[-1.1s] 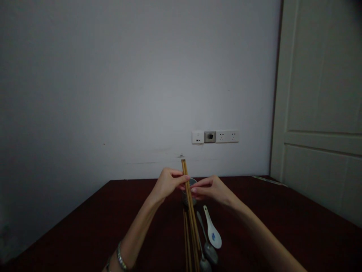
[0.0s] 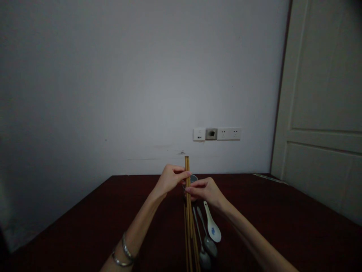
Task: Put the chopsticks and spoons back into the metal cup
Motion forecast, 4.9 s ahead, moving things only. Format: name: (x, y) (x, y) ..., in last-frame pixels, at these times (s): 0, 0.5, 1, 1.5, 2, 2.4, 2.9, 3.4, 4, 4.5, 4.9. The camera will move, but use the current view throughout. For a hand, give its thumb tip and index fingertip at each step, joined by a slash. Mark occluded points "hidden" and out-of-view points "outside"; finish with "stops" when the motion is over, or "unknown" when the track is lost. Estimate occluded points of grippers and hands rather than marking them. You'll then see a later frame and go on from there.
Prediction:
light bamboo chopstick pair: (189, 196) (189, 195) (193, 160) (187, 166) (186, 173) stops
left hand: (192, 173)/(191, 179) (193, 171)/(193, 175) (173, 169)/(175, 171) (164, 178)/(166, 181) (163, 182)/(166, 185) (163, 183)/(165, 185) (162, 185)/(166, 186) (163, 185)/(166, 186) (163, 185)/(166, 186) (166, 186)/(168, 188) (173, 199)/(174, 200)
right hand: (187, 190)/(186, 192) (188, 188)/(187, 191) (192, 154)/(192, 155) (186, 158)/(186, 159) (185, 169)/(186, 170) (186, 171)/(186, 173) (186, 173)/(186, 174) (186, 174)/(186, 175) (202, 173)/(200, 174) (229, 201)/(228, 199) (231, 205)/(228, 202)

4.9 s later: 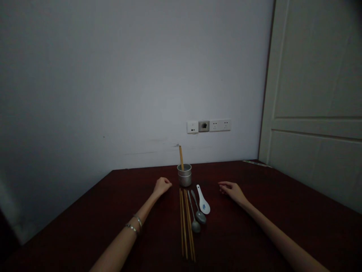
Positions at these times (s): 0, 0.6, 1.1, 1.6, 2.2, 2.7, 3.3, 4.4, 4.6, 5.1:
brown bamboo chopstick pair: (183, 219) (184, 219) (184, 218) (182, 207) (191, 181) stops
left hand: (170, 185)/(171, 186) (183, 201)/(179, 202) (183, 201)/(180, 201) (183, 188)/(180, 191) (190, 162)/(188, 166) (189, 161)/(187, 165) (189, 160)/(189, 163) (192, 162)/(192, 166) (191, 161)/(192, 167) (192, 161)/(189, 160)
right hand: (220, 186)/(218, 184) (221, 186)/(218, 185) (221, 187)/(218, 184) (220, 179)/(218, 178) (189, 175)/(184, 171) (188, 173)/(182, 174) (188, 172)/(183, 177) (192, 170)/(189, 170) stops

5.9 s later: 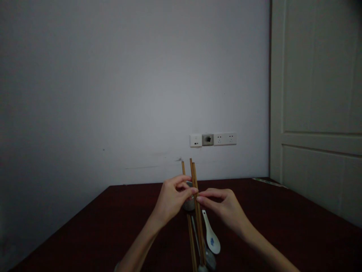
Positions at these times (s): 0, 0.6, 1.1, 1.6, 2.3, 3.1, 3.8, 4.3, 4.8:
left hand: (197, 189)/(194, 182) (198, 189)/(194, 187) (197, 189)/(193, 190) (198, 190)/(193, 191) (199, 192)/(194, 193) stops

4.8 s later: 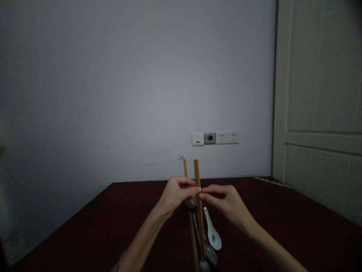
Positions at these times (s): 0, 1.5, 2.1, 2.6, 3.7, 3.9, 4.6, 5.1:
brown bamboo chopstick pair: (200, 207) (199, 208) (200, 209) (199, 210) (200, 216) (198, 213) (197, 212) (194, 203)
left hand: (202, 190)/(199, 190) (202, 196)/(200, 197) (203, 193)/(202, 197) (200, 195)/(201, 201) (203, 198)/(202, 201) (201, 196)/(201, 199) (200, 196)/(199, 200) (196, 191)/(197, 187)
right hand: (202, 195)/(197, 192) (197, 172)/(195, 167) (197, 175)/(194, 160) (197, 176)/(194, 166) (197, 178)/(195, 172) (197, 177)/(194, 166) (194, 178)/(195, 177) (191, 171)/(193, 171)

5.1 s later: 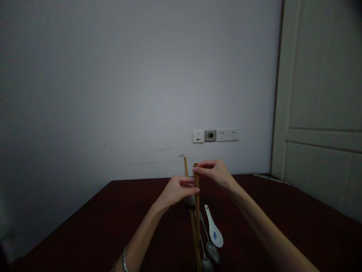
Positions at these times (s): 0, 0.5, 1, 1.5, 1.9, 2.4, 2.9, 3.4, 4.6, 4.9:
brown bamboo chopstick pair: (197, 202) (190, 162) (191, 170) (191, 176) (192, 178) stops
left hand: (199, 190)/(200, 185) (165, 181)/(166, 182) (162, 191)/(163, 192) (162, 192)/(163, 193) (162, 192)/(163, 193) (163, 192)/(163, 193) (161, 193)/(162, 193) (161, 193)/(162, 193) (165, 195)/(165, 196) (171, 197)/(171, 198)
right hand: (194, 169)/(195, 169) (188, 137)/(190, 137) (187, 149)/(189, 148) (187, 157)/(189, 157) (188, 159)/(190, 159) (187, 160)/(189, 160) (187, 164)/(188, 163) (187, 165)/(188, 165) (224, 203)/(221, 198) (224, 203)/(222, 198)

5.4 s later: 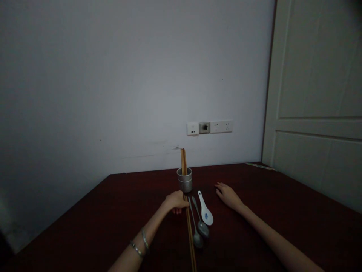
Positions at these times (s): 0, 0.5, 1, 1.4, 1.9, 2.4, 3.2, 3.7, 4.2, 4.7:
brown bamboo chopstick pair: (190, 227) (190, 226) (189, 228) (186, 207) (192, 202) (190, 202) (193, 199) stops
left hand: (188, 207)/(184, 211) (190, 207)/(186, 210) (189, 204)/(186, 203) (184, 182)/(183, 185) (190, 176)/(189, 180) (188, 175)/(186, 178) (191, 170)/(191, 173) (192, 170)/(192, 172) (192, 171)/(193, 174) (192, 172)/(193, 175)
right hand: (217, 190)/(215, 185) (217, 190)/(215, 185) (217, 190)/(215, 186) (217, 187)/(214, 182) (194, 195)/(186, 185) (187, 190)/(182, 189) (191, 188)/(184, 187) stops

